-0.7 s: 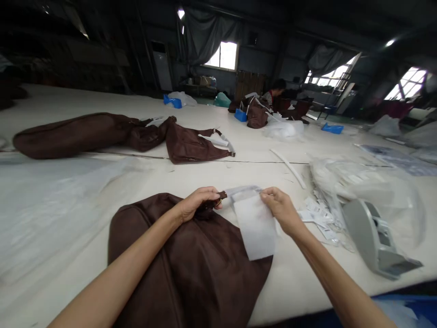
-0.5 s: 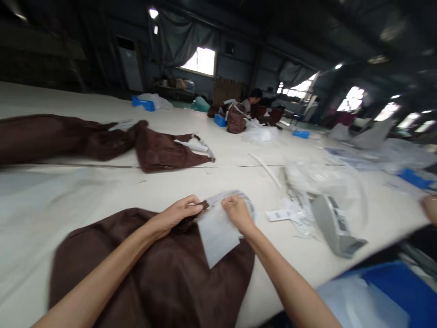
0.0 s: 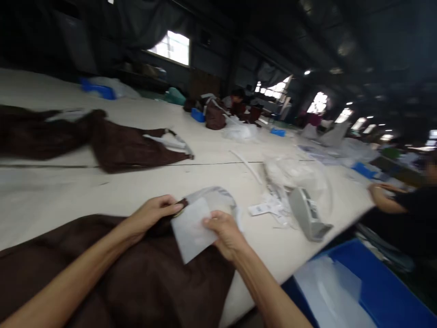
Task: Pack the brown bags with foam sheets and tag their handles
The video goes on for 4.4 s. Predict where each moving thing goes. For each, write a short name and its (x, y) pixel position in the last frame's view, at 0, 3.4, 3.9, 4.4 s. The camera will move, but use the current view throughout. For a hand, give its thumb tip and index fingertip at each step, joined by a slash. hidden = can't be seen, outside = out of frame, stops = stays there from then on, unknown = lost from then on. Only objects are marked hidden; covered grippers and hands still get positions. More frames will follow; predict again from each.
brown leather handbag: (130, 282) (138, 283) (149, 269) (157, 257)
small white foam sheet: (193, 230) (181, 215) (183, 211) (185, 207)
left hand: (183, 208)/(174, 215) (183, 202)/(181, 206) unknown
right hand: (198, 222)/(207, 221) (195, 213)/(190, 215) unknown

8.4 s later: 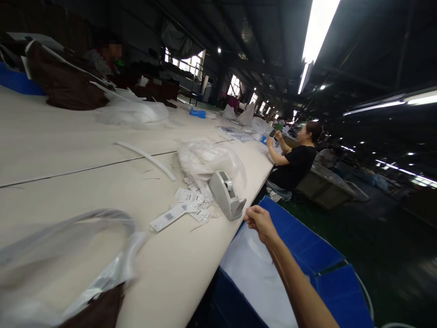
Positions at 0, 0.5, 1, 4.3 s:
right hand: (245, 208)/(247, 213) (216, 227)/(216, 232) unknown

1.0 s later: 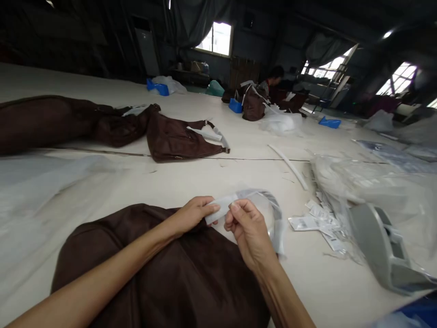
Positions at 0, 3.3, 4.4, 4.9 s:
brown leather handbag: (164, 278) (161, 283) hidden (180, 229)
small white foam sheet: (220, 209) (190, 171) stops
left hand: (224, 206)/(217, 216) (161, 202)/(159, 208) unknown
right hand: (236, 206)/(236, 211) (258, 321)/(272, 279) unknown

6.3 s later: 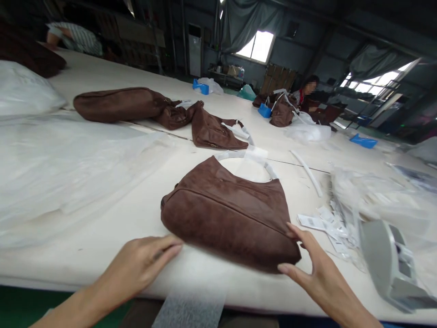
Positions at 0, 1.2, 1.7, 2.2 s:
brown leather handbag: (229, 214) (227, 205) stops

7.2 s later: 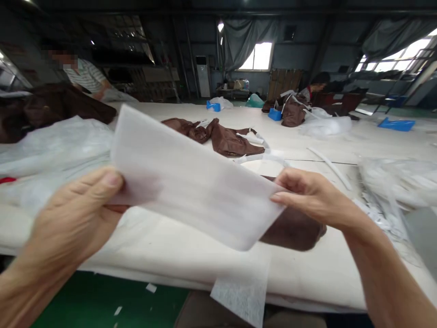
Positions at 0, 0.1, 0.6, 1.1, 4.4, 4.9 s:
brown leather handbag: (290, 226) (290, 226) (290, 226) (290, 226) hidden (264, 185)
long white foam sheet: (195, 180) (230, 209) (259, 223) (258, 221) hidden (264, 234)
white foam stick: (330, 167) (330, 167) (330, 167) (330, 167) (330, 167) (328, 136)
left hand: (126, 175)/(141, 176) (161, 196)/(164, 202) (208, 202)/(209, 186) (238, 212)/(238, 197) unknown
right hand: (271, 196)/(276, 199) (292, 205)/(297, 210) (283, 208)/(284, 210) (285, 220)/(282, 191) (312, 170)/(313, 164) (336, 156)/(336, 158)

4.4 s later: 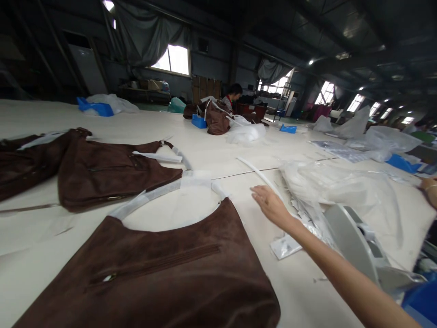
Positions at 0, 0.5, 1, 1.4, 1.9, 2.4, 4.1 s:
white foam stick: (259, 174) (256, 150) outside outside outside hidden hidden
right hand: (249, 205)/(249, 194) (269, 176)/(269, 178) outside outside outside outside (156, 183)/(163, 186)

